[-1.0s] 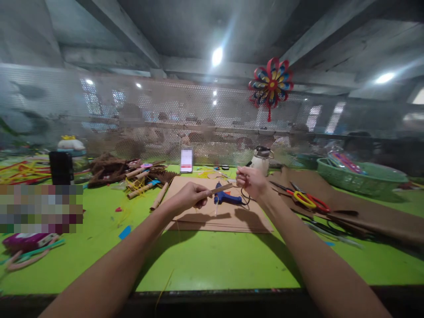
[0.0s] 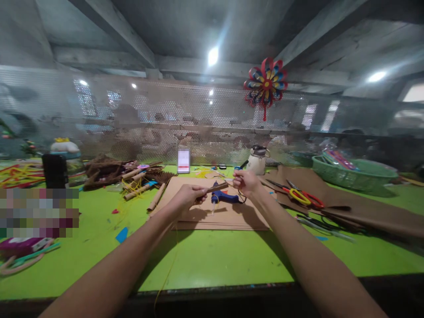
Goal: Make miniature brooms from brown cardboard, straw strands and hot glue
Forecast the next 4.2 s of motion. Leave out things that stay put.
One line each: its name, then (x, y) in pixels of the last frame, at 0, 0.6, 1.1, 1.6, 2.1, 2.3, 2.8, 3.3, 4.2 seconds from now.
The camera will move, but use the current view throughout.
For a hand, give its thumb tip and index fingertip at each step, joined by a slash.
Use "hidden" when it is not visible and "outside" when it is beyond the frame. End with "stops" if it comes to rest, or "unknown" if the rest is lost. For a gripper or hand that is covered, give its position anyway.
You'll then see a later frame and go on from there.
folded brown cardboard strip: (215, 188) (218, 188) (223, 200) (221, 199) (221, 191) (221, 192) (211, 193) (218, 194) (226, 172)
thin yellow string: (177, 237) (176, 238) (180, 241) (180, 242) (179, 253) (176, 258) (177, 256) (181, 249) (181, 222)
left hand: (209, 191)/(210, 195) (212, 191)/(212, 196) (218, 212)/(217, 204) (222, 214)/(220, 214) (220, 198)/(216, 197) (220, 199)/(216, 197) (217, 209)/(208, 202) (215, 202)/(219, 205) (194, 191)/(193, 194)
right hand: (233, 172)/(238, 174) (238, 166)/(244, 172) (228, 163)/(230, 172) (224, 168)/(225, 176) (231, 162)/(234, 171) (230, 163)/(234, 172) (254, 158)/(259, 167) unknown

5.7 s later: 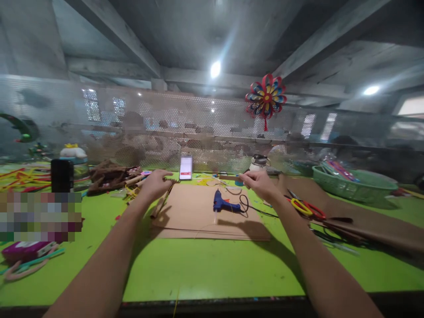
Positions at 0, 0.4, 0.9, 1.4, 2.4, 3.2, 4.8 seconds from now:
folded brown cardboard strip: (229, 178) (218, 198) (212, 190) (211, 190) (215, 193) (210, 191) (258, 174)
thin yellow string: (179, 247) (194, 243) (186, 252) (184, 257) (185, 279) (183, 296) (212, 196)
left hand: (175, 182)/(176, 179) (216, 199)/(213, 213) (207, 196)/(207, 203) (207, 195)/(206, 203) (209, 195)/(210, 203) (205, 194)/(206, 200) (186, 187)/(185, 191)
right hand: (240, 176)/(248, 188) (219, 195)/(222, 203) (237, 178)/(237, 186) (242, 179)/(241, 183) (267, 169)/(275, 172) unknown

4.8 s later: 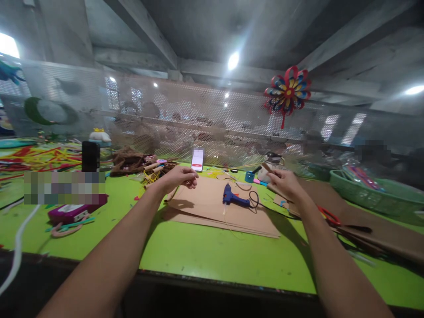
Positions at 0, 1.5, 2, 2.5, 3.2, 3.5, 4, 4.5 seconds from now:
folded brown cardboard strip: (270, 170) (241, 183) (244, 182) (238, 183) (226, 190) (225, 190) (224, 192) (222, 193)
thin yellow string: (222, 187) (193, 171) (194, 172) (196, 173) (220, 206) (220, 206) hidden hidden
right hand: (269, 175)/(269, 179) (243, 188)/(241, 192) (247, 188)/(246, 192) (240, 189)/(239, 194) (234, 195)/(232, 196) (234, 193)/(232, 198) (225, 194)/(223, 196) (223, 195)/(224, 198)

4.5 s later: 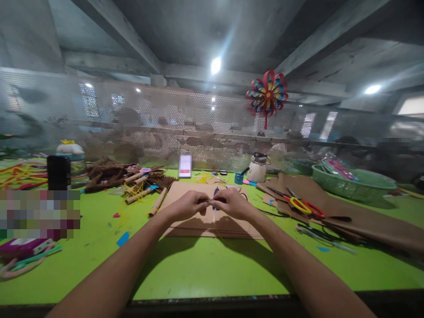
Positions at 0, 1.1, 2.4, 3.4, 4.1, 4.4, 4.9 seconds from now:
folded brown cardboard strip: (210, 201) (209, 196) (180, 211) (207, 202) (210, 208) (207, 210) (207, 206)
right hand: (211, 203)/(213, 206) (217, 197)/(215, 201) (205, 224)/(200, 214) (268, 194)/(261, 191) (220, 210)/(220, 215) (220, 212)/(218, 215) (219, 204)/(218, 208)

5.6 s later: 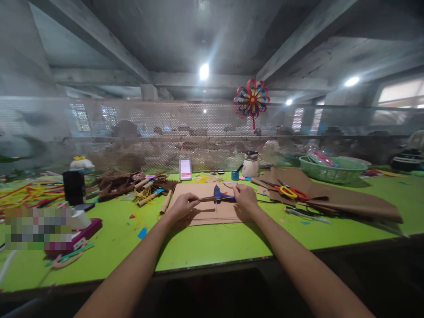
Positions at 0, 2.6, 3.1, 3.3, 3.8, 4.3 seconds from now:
left hand: (200, 201)/(200, 202) (207, 210)/(204, 215) stops
right hand: (234, 187)/(233, 191) (256, 189)/(255, 186) (262, 184)/(263, 180) (263, 183)/(264, 179) (267, 178)/(268, 176) (268, 187)/(271, 188)

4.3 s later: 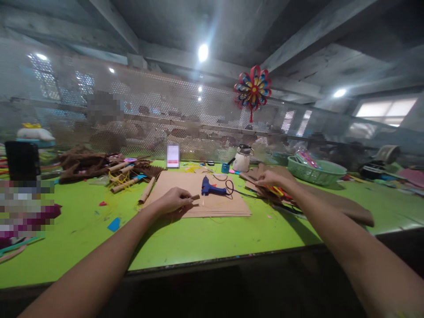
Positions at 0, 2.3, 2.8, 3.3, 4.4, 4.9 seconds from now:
right hand: (258, 183)/(259, 184) (264, 172)/(273, 173) unknown

